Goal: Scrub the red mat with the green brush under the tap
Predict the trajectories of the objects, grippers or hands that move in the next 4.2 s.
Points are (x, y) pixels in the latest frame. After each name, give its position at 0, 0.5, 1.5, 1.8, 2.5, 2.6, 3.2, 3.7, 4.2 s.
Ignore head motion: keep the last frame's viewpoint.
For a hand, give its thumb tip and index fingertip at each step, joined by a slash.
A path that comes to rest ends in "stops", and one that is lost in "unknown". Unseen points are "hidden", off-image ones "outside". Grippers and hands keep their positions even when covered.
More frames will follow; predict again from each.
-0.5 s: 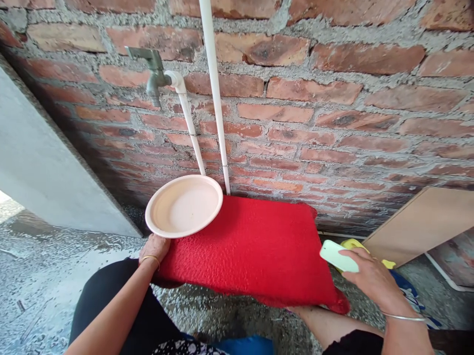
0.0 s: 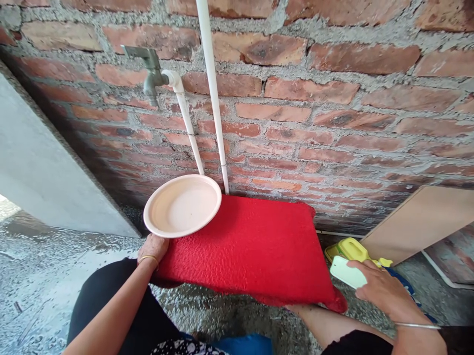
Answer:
light green scrub brush: (349, 273) (331, 280) (279, 284) (330, 280) (276, 247) (307, 251) (226, 252) (307, 257) (279, 239)
right hand: (364, 289)/(342, 266) (348, 299)/(321, 272) (292, 301)/(276, 283) (335, 293)/(323, 281) (284, 258)/(272, 249) (318, 263)/(305, 253) (234, 263)/(227, 256) (318, 271)/(303, 258) (285, 249)/(276, 239)

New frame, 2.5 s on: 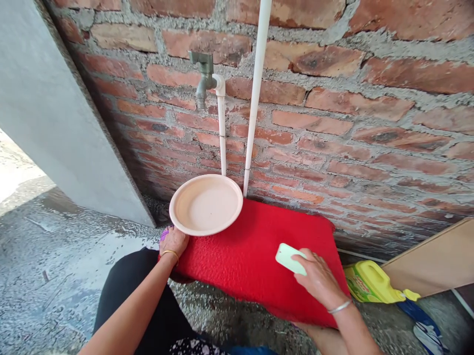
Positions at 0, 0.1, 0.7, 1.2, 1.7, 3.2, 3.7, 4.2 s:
light green scrub brush: (293, 260) (326, 269) (244, 257) (326, 276) (298, 252) (272, 212) (277, 207) (350, 232)
right hand: (302, 274)/(289, 261) (339, 284)/(323, 270) (252, 270)/(244, 262) (339, 294)/(321, 276) (304, 263)/(294, 251) (277, 221)/(271, 213) (280, 215)/(276, 208) (351, 233)/(349, 232)

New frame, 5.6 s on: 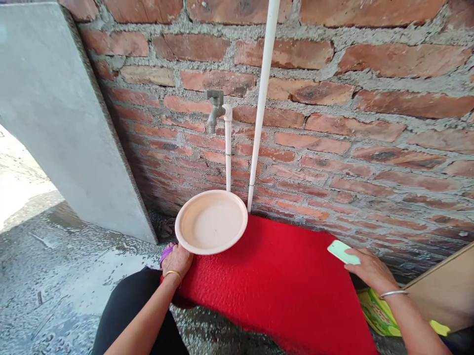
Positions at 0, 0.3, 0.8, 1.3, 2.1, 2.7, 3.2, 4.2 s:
light green scrub brush: hidden (277, 239) (285, 244) (367, 272) (263, 251) (365, 284) (245, 262) (359, 293)

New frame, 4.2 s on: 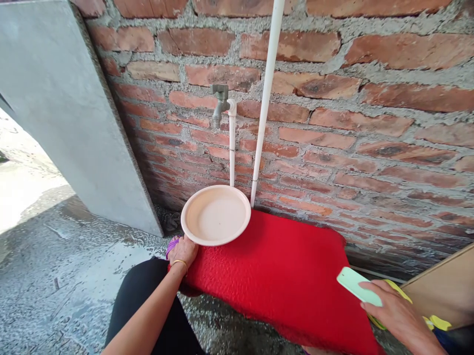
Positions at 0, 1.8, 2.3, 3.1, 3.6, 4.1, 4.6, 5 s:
light green scrub brush: (360, 287) (240, 279) (312, 287) (245, 288) (303, 301) (366, 322) (267, 292) (312, 294)
right hand: (366, 303)/(356, 290) (250, 294)/(239, 283) (317, 302)/(307, 287) (254, 303)/(243, 290) (311, 319)/(300, 302) (360, 326)/(364, 315) (258, 303)/(261, 289) (304, 298)/(308, 289)

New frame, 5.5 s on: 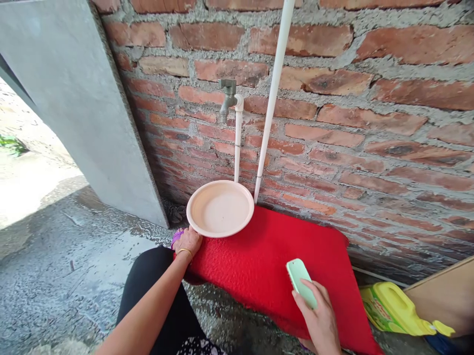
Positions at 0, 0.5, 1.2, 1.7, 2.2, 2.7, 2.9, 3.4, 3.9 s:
light green scrub brush: (302, 283) (278, 260) (279, 257) (307, 263) (298, 260) (308, 266) (274, 264) (296, 265) (279, 235)
right hand: (296, 288)/(299, 281) (283, 254)/(278, 256) (276, 259)/(279, 250) (303, 262)/(308, 256) (292, 257)/(297, 251) (304, 261)/(309, 257) (272, 267)/(272, 258) (295, 264)/(296, 254) (281, 239)/(280, 230)

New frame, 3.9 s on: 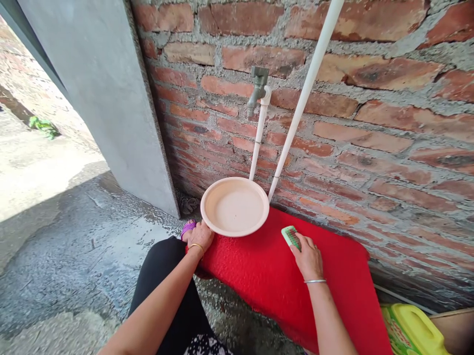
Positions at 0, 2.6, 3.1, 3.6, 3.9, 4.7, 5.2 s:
light green scrub brush: (293, 240) (281, 278) (317, 237) (335, 307) (282, 275) (302, 285) (315, 309)
right hand: (294, 245)/(294, 234) (286, 286)/(278, 272) (316, 238)/(317, 231) (333, 307)/(332, 293) (288, 281)/(282, 267) (307, 290)/(303, 276) (322, 314)/(314, 293)

